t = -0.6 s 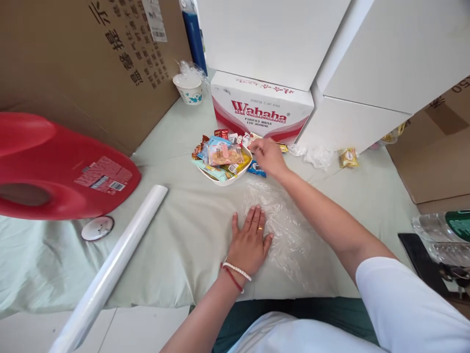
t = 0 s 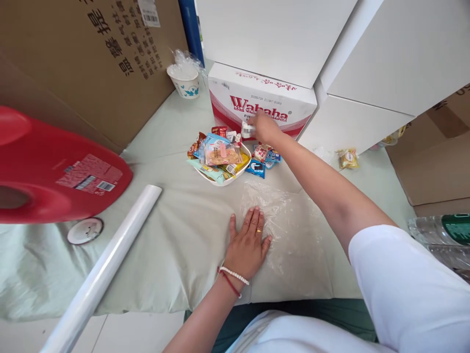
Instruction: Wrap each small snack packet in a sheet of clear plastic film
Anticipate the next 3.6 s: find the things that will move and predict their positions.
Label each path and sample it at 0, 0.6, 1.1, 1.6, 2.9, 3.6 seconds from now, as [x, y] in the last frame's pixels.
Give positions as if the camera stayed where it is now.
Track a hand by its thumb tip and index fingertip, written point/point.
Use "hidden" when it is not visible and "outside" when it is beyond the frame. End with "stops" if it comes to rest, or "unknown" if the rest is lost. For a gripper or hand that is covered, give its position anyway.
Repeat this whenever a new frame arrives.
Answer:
red and white snack packet: [248, 128] [288, 232] [284, 231] [283, 234] [283, 234] [282, 229]
clear plastic film sheet: [283, 230] [283, 230] [283, 230] [282, 237] [279, 223] [294, 234]
left hand: [269, 235]/[265, 213] [271, 243]/[263, 219] [265, 247]/[259, 222] [243, 245]/[255, 229] [253, 219]/[242, 202] [284, 250]/[290, 237]
right hand: [249, 132]/[249, 125] [290, 226]/[282, 226] [288, 240]/[279, 227] [307, 293]/[300, 269] [277, 204]/[272, 202] [309, 240]/[304, 227]

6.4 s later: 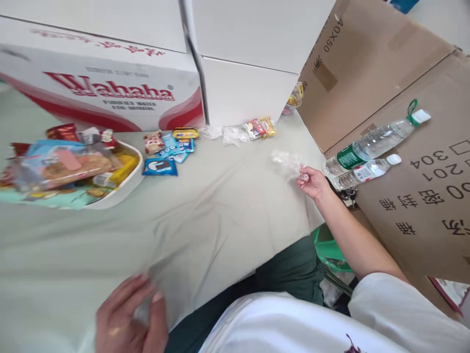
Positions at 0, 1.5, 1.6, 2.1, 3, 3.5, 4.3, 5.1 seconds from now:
pink and orange snack packet: [72, 166] [72, 166] [72, 166] [72, 166] [72, 166] [72, 166] [79, 166] [211, 156]
clear plastic film sheet: [289, 165] [260, 233] [259, 231] [242, 227] [226, 217] [219, 222] [222, 229] [222, 229]
left hand: [167, 283]/[161, 280] [228, 227]/[250, 229] [231, 232]/[255, 231] [209, 229]/[196, 220] [186, 213]/[193, 216] [208, 236]/[203, 216] [198, 249]/[183, 221] [198, 249]/[185, 221]
right hand: [298, 170]/[305, 168] [282, 208]/[277, 210] [280, 209]/[275, 209] [280, 209]/[273, 209] [199, 270]/[186, 252] [226, 219]/[223, 201] [110, 177]/[96, 160] [209, 163]/[208, 160]

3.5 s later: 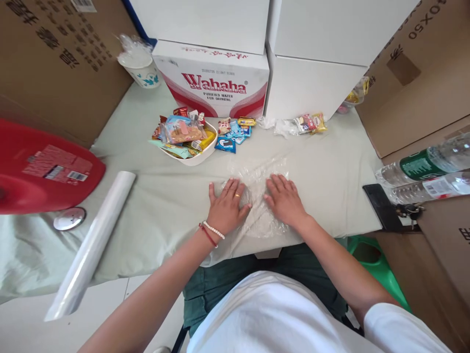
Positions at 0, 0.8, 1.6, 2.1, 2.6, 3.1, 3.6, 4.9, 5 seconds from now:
light blue snack packet: [170, 125] [170, 125] [170, 125] [174, 136] [251, 186] [284, 187] [256, 201] stops
pink and orange snack packet: [185, 131] [184, 133] [261, 142] [257, 148] stops
left hand: [249, 204]/[248, 188] [241, 211]/[234, 187] [240, 211]/[235, 188] [241, 210]/[234, 187] [244, 214]/[236, 190] [245, 220]/[233, 192] [235, 219]/[230, 194] [233, 194]/[218, 178] [233, 194]/[219, 180]
right hand: [265, 196]/[265, 180] [200, 142]/[194, 130] [261, 146]/[260, 144] [177, 145]/[158, 130] [248, 196]/[243, 176] [283, 199]/[279, 177] [261, 211]/[254, 189] [253, 178]/[253, 161] [252, 176]/[249, 171]

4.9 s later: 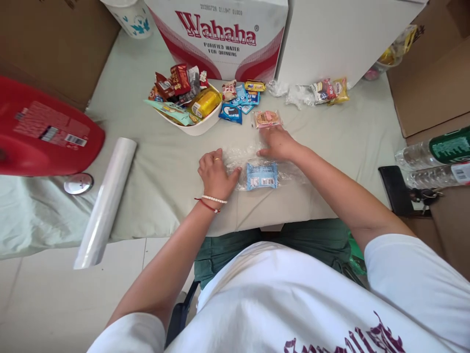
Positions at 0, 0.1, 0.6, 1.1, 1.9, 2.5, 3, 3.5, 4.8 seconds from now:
light blue snack packet: [261, 176] [261, 176] [258, 177] [262, 171] [258, 167] [296, 143] [337, 87] stops
clear plastic film sheet: [264, 169] [265, 168] [261, 178] [273, 173] [260, 166] [297, 143] [337, 87] stops
clear plastic film sheet: [300, 96] [300, 96] [300, 96] [300, 96] [300, 96] [300, 96] [300, 96] [297, 94] [238, 183]
left hand: [238, 168]/[222, 150] [239, 168]/[224, 152] [227, 171]/[226, 170] [269, 189]/[271, 173] [241, 212]/[252, 199] [213, 219]/[216, 192] unknown
right hand: [260, 152]/[260, 133] [259, 151]/[256, 145] [269, 187]/[253, 187] [287, 180]/[279, 173] [232, 181]/[239, 170] [310, 144]/[300, 138] [349, 76]/[347, 72] [316, 89]/[311, 84] [307, 100]/[309, 99]

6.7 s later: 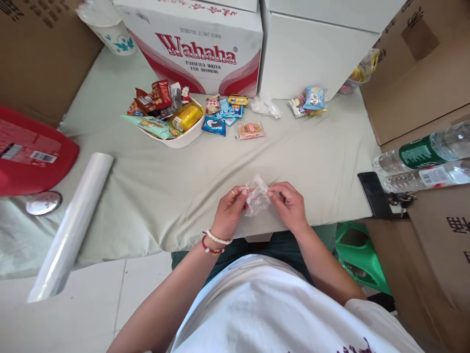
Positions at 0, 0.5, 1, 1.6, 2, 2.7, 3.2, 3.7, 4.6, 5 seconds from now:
clear plastic film sheet: [256, 196] [269, 188] [258, 185] [248, 178] [250, 190] [250, 192] [254, 185] [248, 180] [255, 182] [257, 191]
left hand: [251, 188]/[252, 190] [230, 186]/[229, 192] [236, 201]/[240, 198] [229, 189]/[232, 191] [214, 178]/[219, 187] [223, 193]/[220, 171] [237, 186]/[235, 182] [211, 172]/[208, 179] [223, 204]/[223, 177] [222, 205]/[222, 176]
right hand: [271, 192]/[271, 190] [309, 177]/[314, 177] [242, 196]/[249, 198] [241, 200]/[241, 201] [260, 195]/[264, 195] [276, 196]/[282, 198] [262, 182]/[267, 174] [275, 164]/[275, 174] [273, 171]/[269, 163] [266, 271]/[257, 261]

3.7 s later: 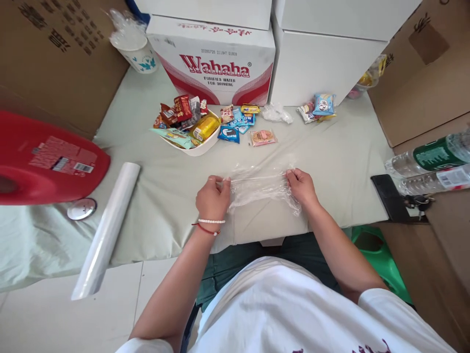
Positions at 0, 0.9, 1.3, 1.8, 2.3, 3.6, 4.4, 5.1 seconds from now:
pink and orange snack packet: [262, 137] [262, 137] [262, 137] [262, 137] [262, 137] [262, 137] [262, 137] [281, 181]
clear plastic film sheet: [261, 186] [268, 188] [270, 197] [264, 193] [265, 190] [275, 197] [274, 205] [271, 209]
left hand: [227, 179]/[224, 187] [239, 210]/[238, 183] [238, 211]/[236, 183] [225, 194]/[229, 183] [250, 199]/[245, 180] unknown
right hand: [287, 171]/[287, 180] [286, 177]/[282, 169] [285, 276]/[275, 266] [249, 224]/[240, 213] [281, 212]/[276, 196] [313, 168]/[315, 167] [283, 171]/[275, 165] [279, 171]/[273, 175]

